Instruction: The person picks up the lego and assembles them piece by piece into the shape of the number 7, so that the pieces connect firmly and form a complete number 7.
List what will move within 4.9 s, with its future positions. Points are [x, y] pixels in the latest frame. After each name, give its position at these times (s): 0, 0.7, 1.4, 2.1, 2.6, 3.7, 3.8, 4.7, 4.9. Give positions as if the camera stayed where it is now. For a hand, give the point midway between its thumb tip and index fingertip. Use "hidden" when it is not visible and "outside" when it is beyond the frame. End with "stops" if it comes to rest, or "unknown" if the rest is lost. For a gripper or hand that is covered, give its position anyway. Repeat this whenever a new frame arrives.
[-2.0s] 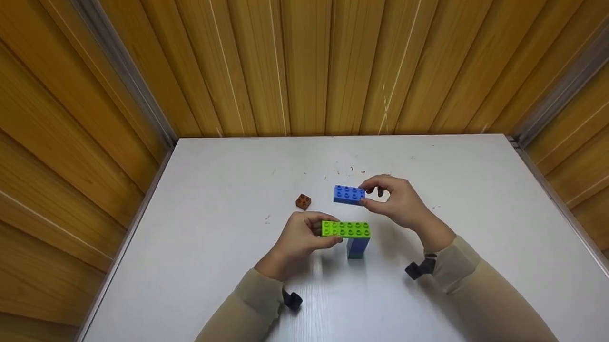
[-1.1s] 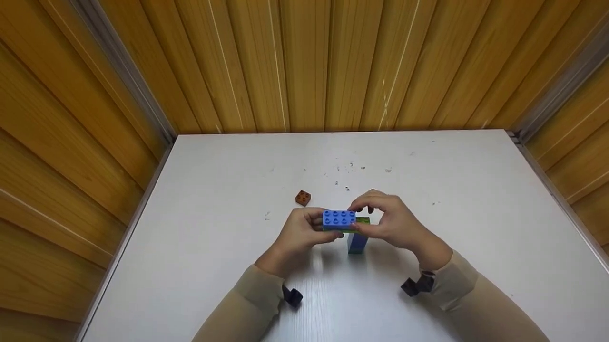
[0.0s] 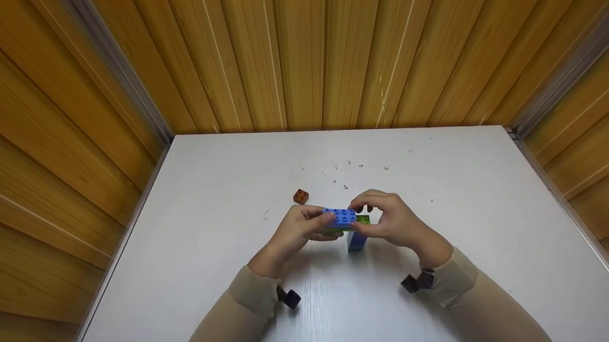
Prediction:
right hand: [354, 222] [359, 224] [358, 222] [360, 225] [359, 224] [343, 188] [335, 190] [308, 203] [308, 202]

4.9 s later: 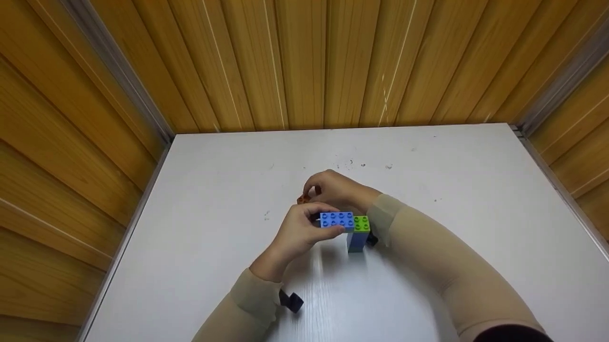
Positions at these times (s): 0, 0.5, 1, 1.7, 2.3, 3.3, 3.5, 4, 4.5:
light blue 2x4 lego brick: [336, 220] [336, 220] [337, 220] [336, 220] [337, 220] [337, 220] [337, 219] [337, 216] [338, 207]
brown 2x2 lego brick: [304, 199] [321, 194] [340, 188] [365, 194] [370, 212] [363, 221] [364, 221] [363, 217] [363, 208]
left hand: [347, 226] [347, 225] [347, 225] [348, 224] [348, 224] [348, 224] [348, 223] [346, 221] [331, 213]
right hand: [310, 202] [325, 200] [343, 193] [368, 199] [372, 217] [366, 227] [365, 226] [368, 220] [372, 211]

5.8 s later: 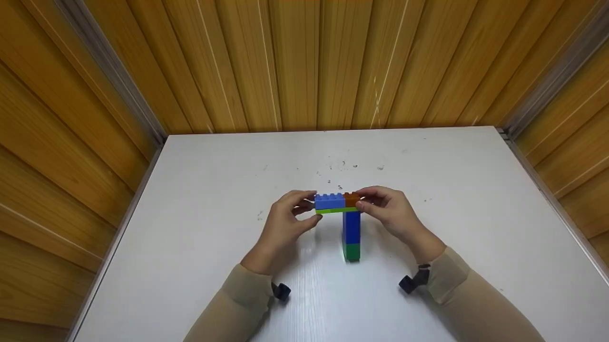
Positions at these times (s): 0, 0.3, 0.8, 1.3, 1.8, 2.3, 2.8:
lego column with lime green plate: [351, 230] [349, 234] [347, 234] [347, 228] [351, 221] [358, 210] [357, 211]
light blue 2x4 lego brick: [329, 201] [327, 206] [325, 205] [324, 201] [328, 195] [336, 185] [337, 188]
brown 2x2 lego brick: [352, 199] [349, 203] [347, 203] [345, 199] [348, 193] [355, 183] [355, 187]
left hand: [325, 208] [326, 213] [323, 211] [320, 207] [320, 202] [329, 196] [331, 200]

